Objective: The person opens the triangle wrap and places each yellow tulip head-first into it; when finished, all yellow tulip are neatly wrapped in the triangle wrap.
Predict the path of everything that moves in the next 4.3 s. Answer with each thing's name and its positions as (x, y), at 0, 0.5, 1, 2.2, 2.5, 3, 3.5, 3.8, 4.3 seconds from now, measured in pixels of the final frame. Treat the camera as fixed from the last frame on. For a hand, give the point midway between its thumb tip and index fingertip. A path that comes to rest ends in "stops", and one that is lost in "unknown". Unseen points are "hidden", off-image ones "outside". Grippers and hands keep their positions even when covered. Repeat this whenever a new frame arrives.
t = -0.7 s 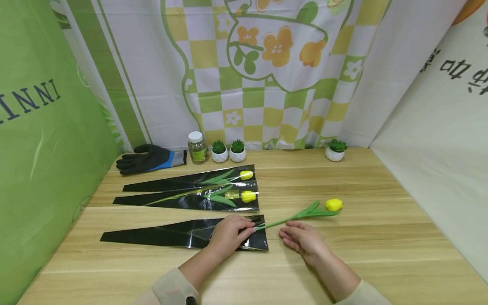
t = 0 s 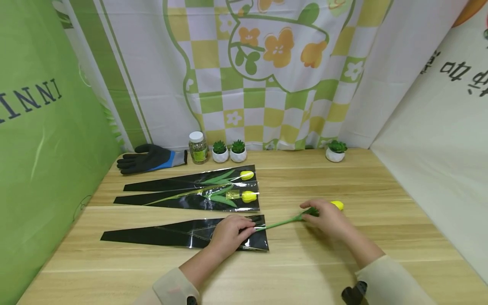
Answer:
yellow tulip with green stem: (302, 217) (302, 218) (290, 223) (276, 228) (276, 228) (275, 228) (262, 229) (253, 229) (240, 229)
right hand: (304, 210) (308, 216) (299, 223) (291, 222) (307, 219) (315, 225) (300, 226) (290, 227) (277, 228)

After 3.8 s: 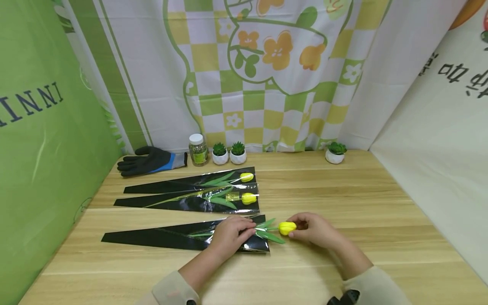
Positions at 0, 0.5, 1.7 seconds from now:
yellow tulip with green stem: (253, 230) (240, 231) hidden
right hand: (289, 229) (277, 230) unknown

